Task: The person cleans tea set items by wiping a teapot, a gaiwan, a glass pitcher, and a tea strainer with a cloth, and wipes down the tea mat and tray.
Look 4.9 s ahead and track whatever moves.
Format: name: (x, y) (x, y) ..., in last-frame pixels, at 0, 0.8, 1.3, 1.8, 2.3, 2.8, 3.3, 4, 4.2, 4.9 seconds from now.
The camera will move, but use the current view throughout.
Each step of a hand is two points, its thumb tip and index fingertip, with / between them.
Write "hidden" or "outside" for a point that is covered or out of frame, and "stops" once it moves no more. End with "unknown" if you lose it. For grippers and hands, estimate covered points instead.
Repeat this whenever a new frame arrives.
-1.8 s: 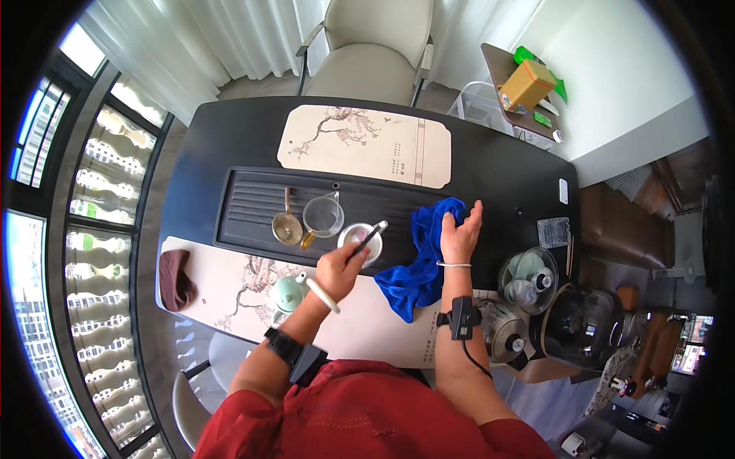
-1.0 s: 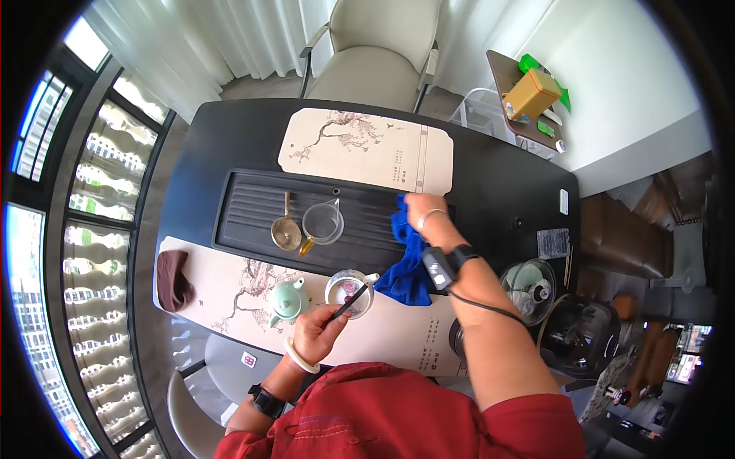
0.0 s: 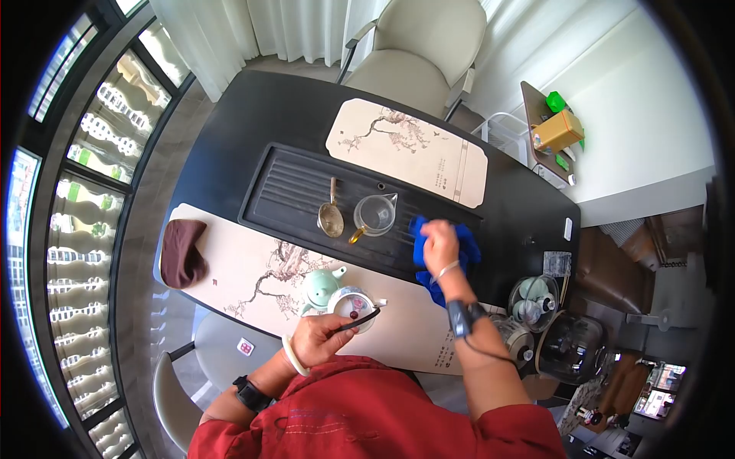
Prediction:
blue cloth: (446, 255) (443, 250) (442, 254) (428, 262) (452, 268) (465, 272) (459, 293) (461, 288) (452, 264) (445, 269)
white floral teapot with black handle: (351, 310) (362, 300) (365, 300) (368, 307) (365, 306) (380, 309) (369, 305) (377, 303) (381, 299) (386, 294)
left hand: (352, 332)/(354, 327) (363, 325)/(366, 319) (364, 323)/(368, 319) (368, 330)/(370, 325) (369, 330)/(371, 326) (381, 334)/(383, 330) (369, 331)/(372, 329) (378, 329)/(380, 325) (383, 326)/(385, 323) (387, 319)/(389, 316)
right hand: (426, 239)/(421, 233) (401, 243)/(396, 238) (411, 237)/(405, 229) (411, 251)/(403, 246) (411, 247)/(405, 242) (421, 248)/(415, 240) (461, 259)/(456, 252) (458, 252)/(454, 245) (409, 237)/(403, 229) (438, 238)/(431, 229)

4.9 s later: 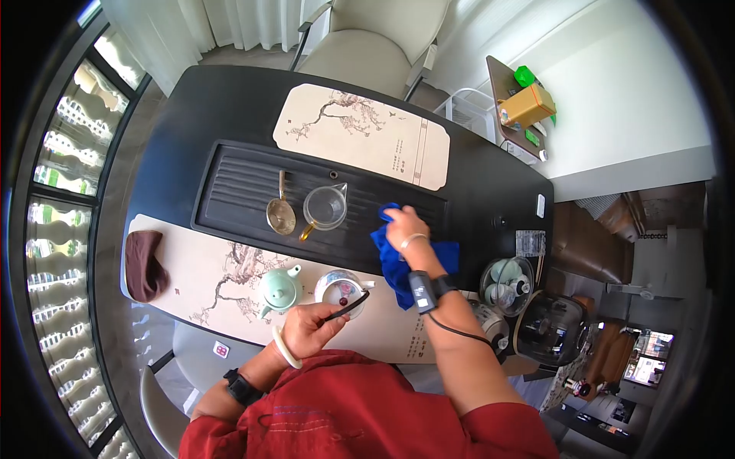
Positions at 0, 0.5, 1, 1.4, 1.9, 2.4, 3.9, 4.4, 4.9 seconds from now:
blue cloth: (408, 257) (419, 250) (411, 256) (423, 267) (417, 262) (411, 253) (401, 320) stops
white floral teapot with black handle: (340, 294) (339, 290) (341, 292) (339, 292) (344, 291) (341, 292) (396, 236) (400, 224) (396, 223)
left hand: (342, 321)/(345, 316) (343, 318)/(345, 315) (343, 320)/(345, 316) (342, 320)/(344, 315) (348, 319)/(351, 313) (344, 316)/(347, 318) (398, 240)/(396, 254) (407, 222)/(407, 233) (346, 245)/(344, 225)
right hand: (398, 225)/(390, 215) (372, 223)/(369, 216) (395, 216)/(389, 207) (437, 224)/(432, 218) (424, 221)/(418, 213) (416, 212)/(409, 203) (405, 298)/(408, 287) (404, 295)/(407, 285) (400, 296)/(402, 284)

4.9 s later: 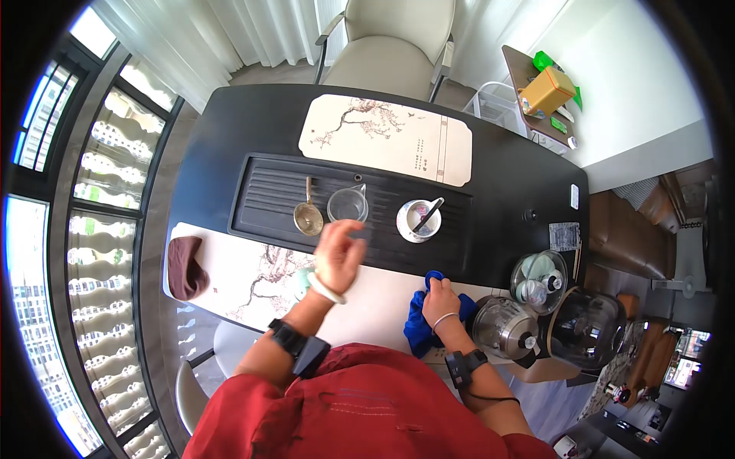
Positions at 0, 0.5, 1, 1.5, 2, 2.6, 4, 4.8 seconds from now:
blue cloth: (430, 317) (411, 289) (410, 296) (369, 251) (369, 258) (363, 258) (367, 229) (358, 221)
glass pitcher with amber handle: (348, 207) (346, 208) (301, 205) (298, 215) stops
tea strainer with handle: (308, 217) (308, 217) (279, 211) stops
pale green teapot: (302, 281) (302, 281) (302, 281) (302, 281) (302, 281) (304, 288) (279, 284) (278, 285)
left hand: (361, 241)/(358, 222) (333, 234)/(330, 231) (292, 232)/(290, 230) (286, 244)/(283, 239) (289, 297)/(284, 298) (294, 307)/(292, 310) (268, 302)/(266, 305) (262, 314)/(251, 288)
right hand: (427, 294)/(429, 281) (369, 284)/(367, 263) (376, 290)/(369, 276) (356, 220)/(355, 197) (358, 212)/(353, 191) (354, 212)/(349, 198) (365, 181)/(370, 166) (343, 167)/(341, 166)

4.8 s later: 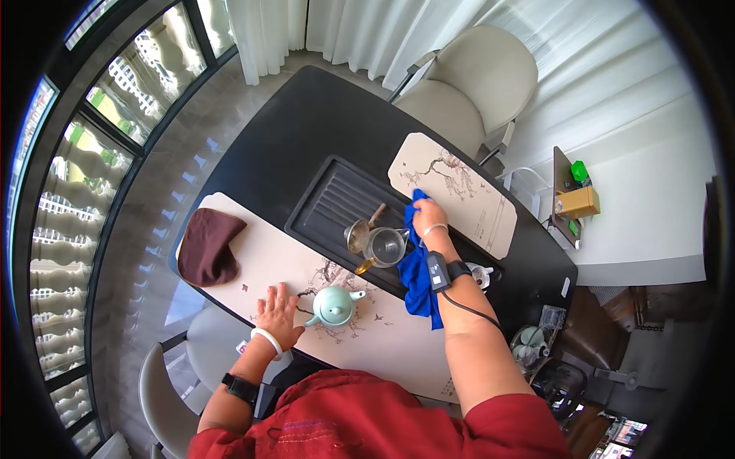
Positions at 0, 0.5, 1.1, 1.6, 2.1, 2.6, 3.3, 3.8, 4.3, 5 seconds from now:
blue cloth: (418, 264) (431, 274) (427, 268) (464, 231) (461, 226) (458, 186) (480, 187) (506, 214) (475, 174) (415, 145)
left hand: (302, 330)/(294, 298) (303, 335)/(292, 299) (301, 335)/(292, 300) (265, 249)/(263, 215) (390, 199)/(390, 179) (401, 205)/(398, 182) (403, 206)/(398, 181) (403, 207)/(397, 182) (403, 210)/(397, 182) (404, 215)/(398, 182)
right hand: (422, 211)/(419, 208) (443, 237)/(448, 237) (447, 234)/(450, 235) (509, 217)/(513, 216) (465, 212)/(467, 191) (438, 168)/(436, 164) (453, 152)/(453, 144) (490, 192)/(497, 182) (457, 176)/(464, 152) (378, 168)/(370, 141)

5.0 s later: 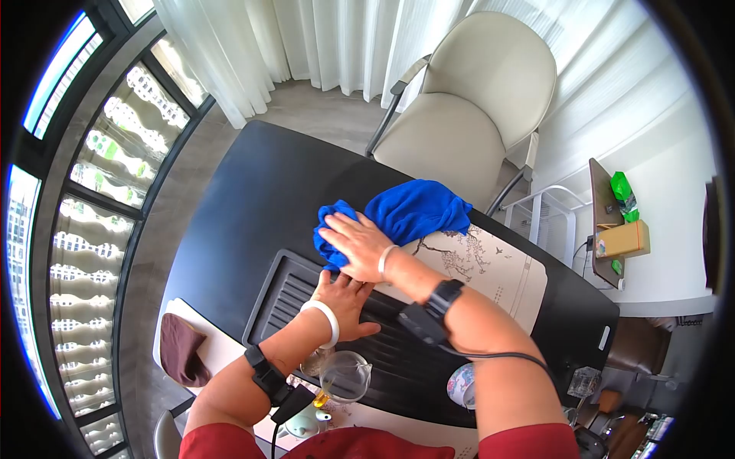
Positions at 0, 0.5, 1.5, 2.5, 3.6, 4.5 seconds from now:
blue cloth: (393, 218) (416, 215) (427, 229) (513, 268) (507, 270) (466, 279)
left hand: (376, 328)/(370, 278) (363, 334)/(357, 288) (357, 326)/(356, 276) unknown
right hand: (343, 261)/(325, 227) (383, 243)/(377, 212) (403, 237)/(412, 210) (503, 298)/(504, 273) (475, 295)/(475, 275) (446, 314)/(429, 295)

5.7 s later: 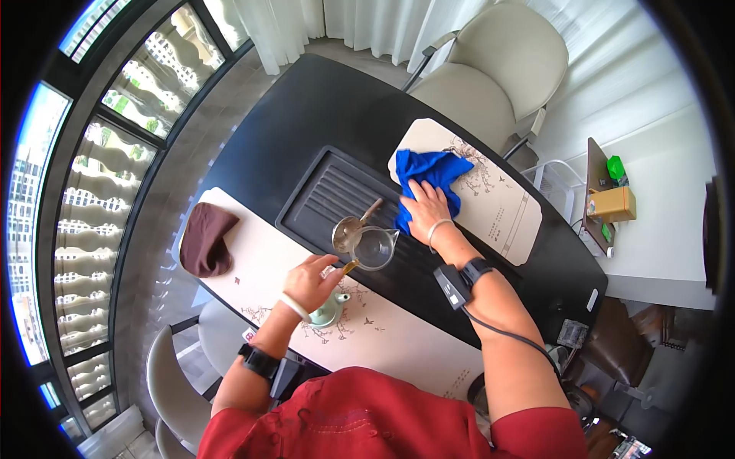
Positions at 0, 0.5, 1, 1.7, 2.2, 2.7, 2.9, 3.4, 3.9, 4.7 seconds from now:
blue cloth: (427, 181) (444, 207) (437, 218) (428, 227) (426, 231) (431, 233) (436, 241) (428, 237) (427, 238) (456, 249)
glass pitcher with amber handle: (372, 248) (378, 243) (343, 234) stops
tea strainer with handle: (349, 233) (349, 233) (329, 214) stops
left hand: (340, 273)/(335, 261) (354, 268)/(353, 265) (321, 259)/(318, 256) (290, 285)/(281, 264) unknown
right hand: (412, 218)/(407, 199) (407, 230)/(405, 212) (404, 224)/(412, 206) (401, 219)/(400, 207) (395, 218)/(394, 210) (402, 218)/(403, 212) (411, 230)/(412, 223) (396, 226)/(396, 218) (391, 223)/(393, 217) (428, 259)/(427, 253)

